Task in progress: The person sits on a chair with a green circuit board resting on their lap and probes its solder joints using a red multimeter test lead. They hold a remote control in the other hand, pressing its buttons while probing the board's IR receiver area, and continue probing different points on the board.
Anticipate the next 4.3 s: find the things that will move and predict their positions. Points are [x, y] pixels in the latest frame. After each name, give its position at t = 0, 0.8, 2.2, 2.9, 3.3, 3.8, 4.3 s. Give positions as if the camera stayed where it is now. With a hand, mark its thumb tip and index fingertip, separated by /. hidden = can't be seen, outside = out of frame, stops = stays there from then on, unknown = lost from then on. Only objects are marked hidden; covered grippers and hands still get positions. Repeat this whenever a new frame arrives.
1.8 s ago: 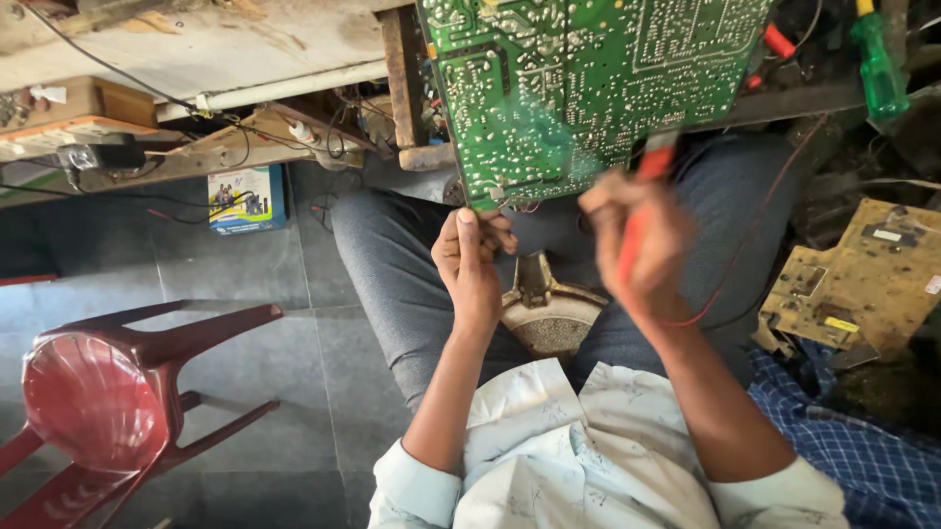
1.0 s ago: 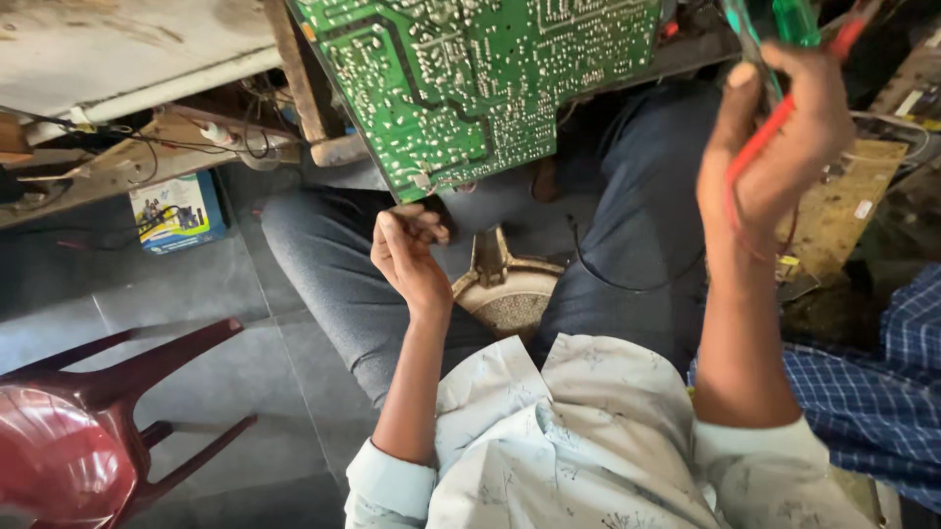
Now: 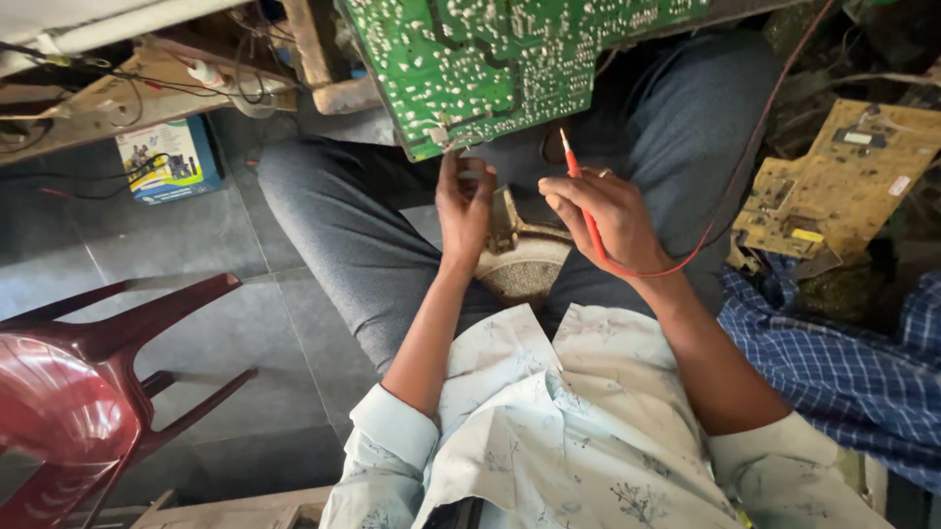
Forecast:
red multimeter test probe: [582, 198] [536, 208] [531, 200] [597, 180] [640, 196] [580, 190] [591, 220]
black power cord with plug: [650, 263] [650, 263] [650, 263] [650, 263] [650, 263] [598, 246] [555, 231]
left hand: [491, 172]/[470, 145] [515, 175]/[499, 153] [467, 149]/[486, 162] [497, 159]/[503, 157] [496, 165]/[472, 136] [488, 164]/[472, 162] [543, 194]/[536, 166]
right hand: [551, 199]/[549, 185] [510, 207]/[513, 173] [506, 200]/[509, 162] [574, 189]/[582, 145] [610, 186]/[606, 161] [581, 213]/[573, 202] [560, 243]/[565, 213]

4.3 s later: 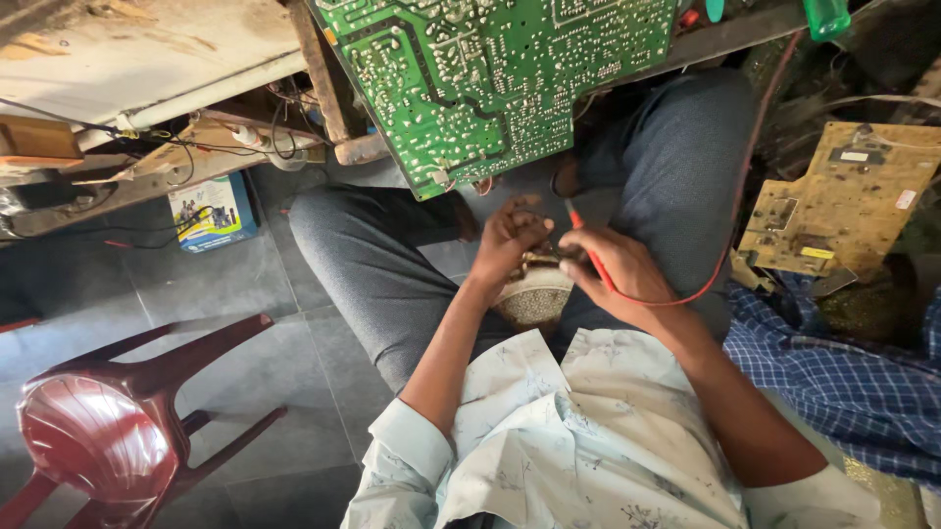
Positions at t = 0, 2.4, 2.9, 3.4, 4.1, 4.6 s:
red multimeter test probe: [590, 247] hidden outside outside outside [887, 100]
black power cord with plug: [547, 256] hidden hidden [931, 69] stops

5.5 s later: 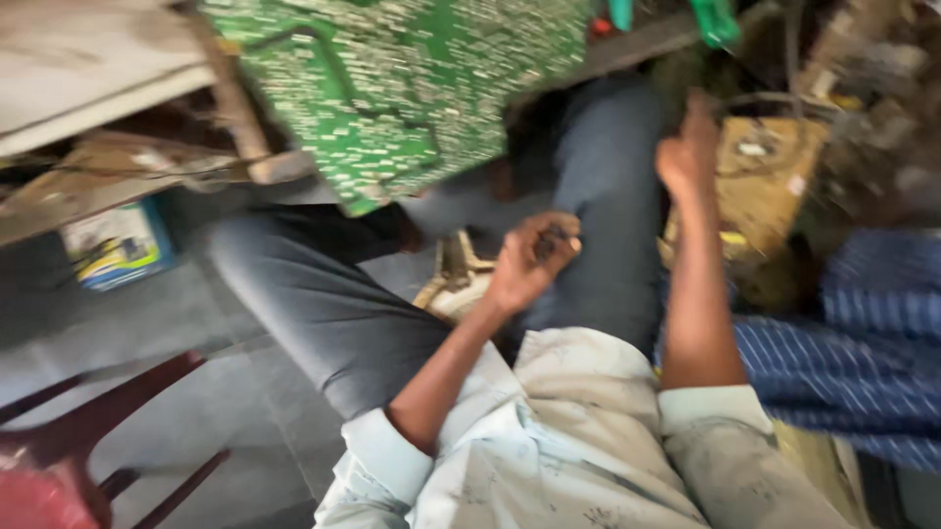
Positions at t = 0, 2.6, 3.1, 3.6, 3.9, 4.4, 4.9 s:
red multimeter test probe: hidden hidden [505, 64] [487, 88] stops
left hand: [576, 246]/[574, 227] [314, 264]/[247, 237] [329, 284]/[273, 254] [330, 282]/[274, 250] [330, 281]/[274, 250] stops
right hand: [674, 115]/[677, 76] outside [468, 54]/[469, 18] [451, 67]/[449, 43] [446, 66]/[440, 44] [447, 63]/[436, 28] [447, 63]/[436, 31]

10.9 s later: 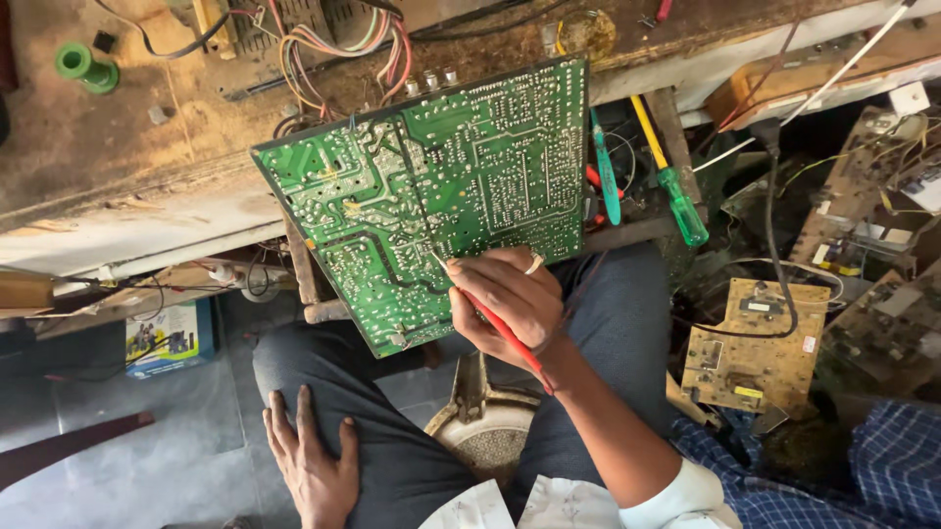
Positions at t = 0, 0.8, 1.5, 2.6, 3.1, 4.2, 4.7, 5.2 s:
red multimeter test probe: [493, 317] [525, 338] [529, 349] stops
right hand: [456, 281]/[452, 266] [485, 305]/[493, 293] [486, 315]/[490, 311] [486, 315]/[488, 309] [487, 315]/[486, 307] [483, 322]/[483, 317] [479, 317]/[482, 313] [479, 316]/[482, 312]

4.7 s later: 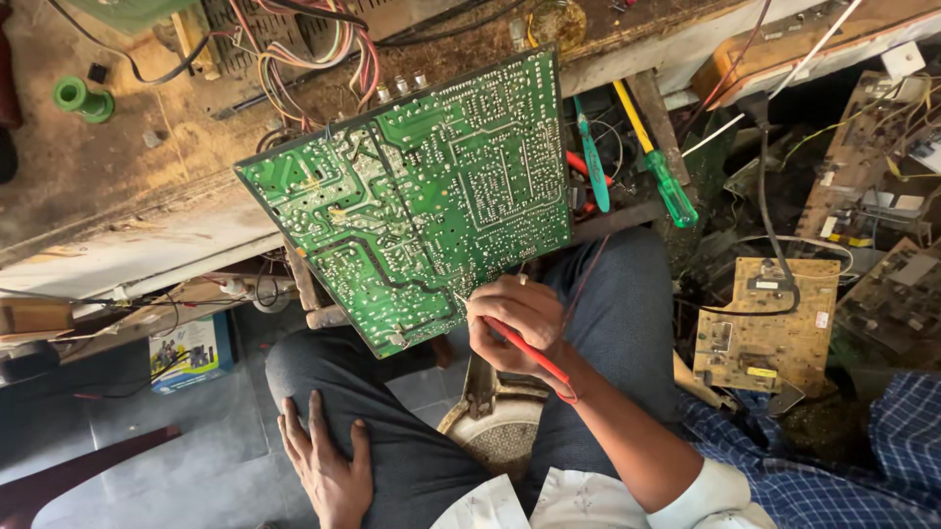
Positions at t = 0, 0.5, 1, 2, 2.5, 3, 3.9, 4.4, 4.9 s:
red multimeter test probe: [518, 342] [518, 341] [518, 342] [520, 343] [521, 344] [518, 340] [519, 341] [519, 341] [538, 351]
right hand: [473, 313]/[475, 309] [473, 312]/[475, 308] [473, 315]/[472, 309] [475, 312]/[476, 311] [476, 313]/[476, 309] [474, 312]/[473, 306] [474, 311]/[473, 305] [472, 311]/[473, 305] [492, 318]/[499, 308]

